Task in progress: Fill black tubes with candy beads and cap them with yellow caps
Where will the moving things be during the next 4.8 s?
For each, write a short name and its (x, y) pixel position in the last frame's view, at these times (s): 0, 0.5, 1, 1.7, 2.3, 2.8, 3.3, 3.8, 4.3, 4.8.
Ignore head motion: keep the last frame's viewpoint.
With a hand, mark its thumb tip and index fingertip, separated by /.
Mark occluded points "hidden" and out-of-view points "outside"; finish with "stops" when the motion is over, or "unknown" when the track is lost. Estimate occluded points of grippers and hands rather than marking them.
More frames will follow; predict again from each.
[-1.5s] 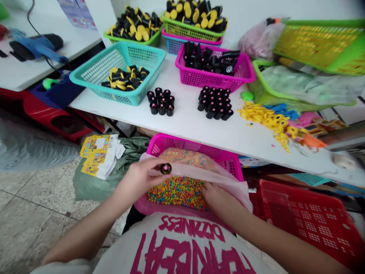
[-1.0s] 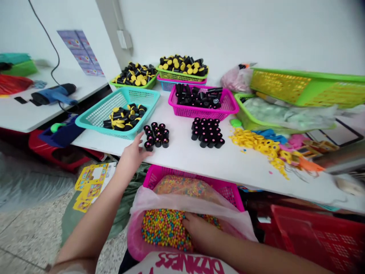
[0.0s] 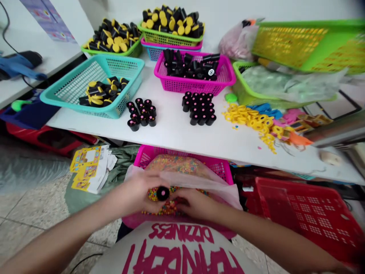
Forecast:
black tube with pink tip: (163, 193) (162, 207) (159, 206) (130, 124) stops
black tube with pink tip: hidden hidden hidden hidden (186, 103) (161, 201) (165, 202) (156, 194) (125, 129) (161, 118)
left hand: (160, 197)/(170, 192) (162, 214)/(166, 207) (158, 214)/(164, 201) (139, 131)/(126, 114) (186, 109)/(187, 104) (162, 208)/(169, 197) (165, 214)/(168, 206) (154, 208)/(158, 193) (129, 131)/(119, 118) (148, 118)/(148, 109)
right hand: (177, 206)/(169, 201) (170, 215)/(161, 207) (189, 208)/(174, 203) (181, 204)/(172, 198) (184, 197)/(177, 197) (175, 201)/(167, 198) (169, 218)/(157, 211) (185, 210)/(172, 206) (179, 201)/(171, 197) (178, 204)/(170, 199)

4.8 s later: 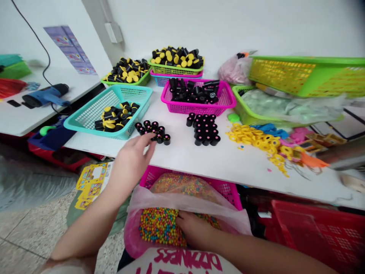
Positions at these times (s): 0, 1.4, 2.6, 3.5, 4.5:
black tube with pink tip: hidden (166, 235) hidden (154, 144) (154, 144)
black tube with pink tip: (190, 119) (190, 119) (190, 119) (172, 206) (167, 241)
left hand: (155, 144)/(155, 135) (168, 247)/(171, 236) (176, 130)/(176, 125) (173, 211)/(180, 203) (171, 251)/(178, 237)
right hand: (184, 235)/(176, 228) (168, 241)/(164, 237) (184, 240)/(176, 231) (187, 232)/(177, 228) (179, 258)/(173, 254)

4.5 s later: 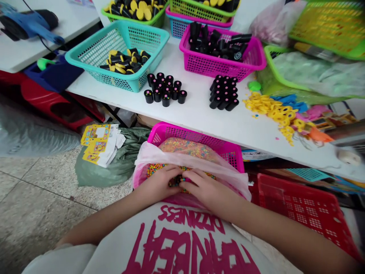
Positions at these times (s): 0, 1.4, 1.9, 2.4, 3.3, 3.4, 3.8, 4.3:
black tube with pink tip: (176, 180) (177, 169) (160, 99) (163, 102) stops
black tube with pink tip: hidden hidden (216, 99) (218, 100) (176, 180) (176, 181) (178, 179) (164, 126)
left hand: (180, 186)/(187, 178) (179, 174)/(183, 163) (164, 105)/(160, 90) (222, 108)/(221, 87) (176, 186)/(181, 178) (177, 187)/(181, 179) (179, 186)/(182, 178) (167, 132)/(167, 121)
right hand: (189, 189)/(183, 187) (202, 172)/(193, 169) (199, 179)/(190, 179) (185, 183)/(179, 178) (187, 180)/(177, 177) (185, 182)/(177, 179) (187, 176)/(180, 176) unknown

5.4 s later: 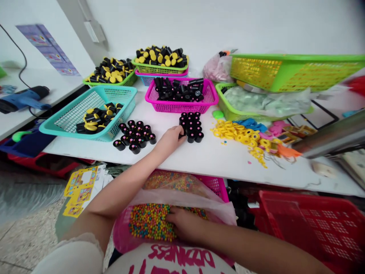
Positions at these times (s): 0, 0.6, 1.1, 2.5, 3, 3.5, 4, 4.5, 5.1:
black tube with pink tip: (182, 132) (148, 240) (148, 242) hidden hidden hidden hidden hidden hidden
black tube with pink tip: hidden hidden hidden (178, 124) (180, 129) (144, 242) (146, 244) (144, 241) (132, 150)
left hand: (183, 138)/(184, 135) (153, 245)/(158, 232) (154, 251)/(159, 237) (156, 139)/(156, 130) (180, 133)/(181, 129) (150, 249)/(156, 233) (152, 251)/(155, 238) (146, 248)/(151, 229) (134, 155)/(125, 146)
right hand: (175, 227)/(168, 227) (172, 233)/(159, 230) (153, 257)/(148, 246) (171, 229)/(167, 223) (176, 226)/(169, 222) (166, 234)/(154, 231) (152, 263)/(144, 250) (176, 239)/(164, 235) (171, 224)/(167, 222)

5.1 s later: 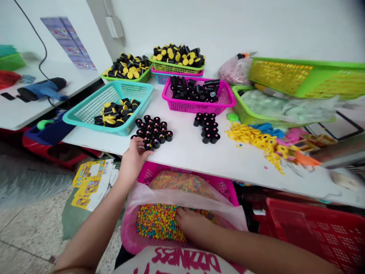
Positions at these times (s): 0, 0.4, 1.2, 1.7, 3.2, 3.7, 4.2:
black tube with pink tip: (197, 120) (197, 120) (181, 195) (167, 231) hidden hidden hidden
black tube with pink tip: hidden hidden (198, 116) (198, 116) (198, 116) (198, 116) (186, 130)
left hand: (150, 152)/(141, 142) (184, 132)/(184, 126) (181, 199)/(189, 192) (169, 244)/(174, 228) unknown
right hand: (182, 224)/(177, 222) (183, 229)/(178, 222) (184, 228)/(176, 218) (175, 241)/(166, 232) unknown

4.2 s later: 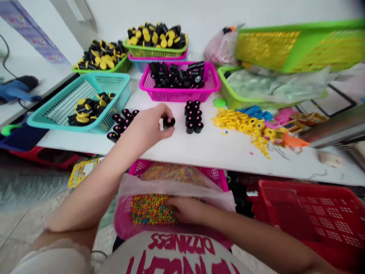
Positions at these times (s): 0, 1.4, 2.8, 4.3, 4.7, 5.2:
black tube with pink tip: (168, 122) (147, 212) hidden hidden hidden hidden
black tube with pink tip: (190, 128) (190, 128) (189, 127) (153, 224) (130, 148) (117, 142)
left hand: (170, 131)/(171, 122) (139, 224)/(142, 207) (191, 134)/(184, 124) (148, 237)/(154, 222) (130, 157)/(124, 145) (136, 147)/(129, 143)
right hand: (175, 215)/(165, 212) (192, 222)/(182, 223) (174, 224)/(168, 216) (169, 233)/(155, 226) (194, 220)/(185, 221) (181, 222)/(173, 218)

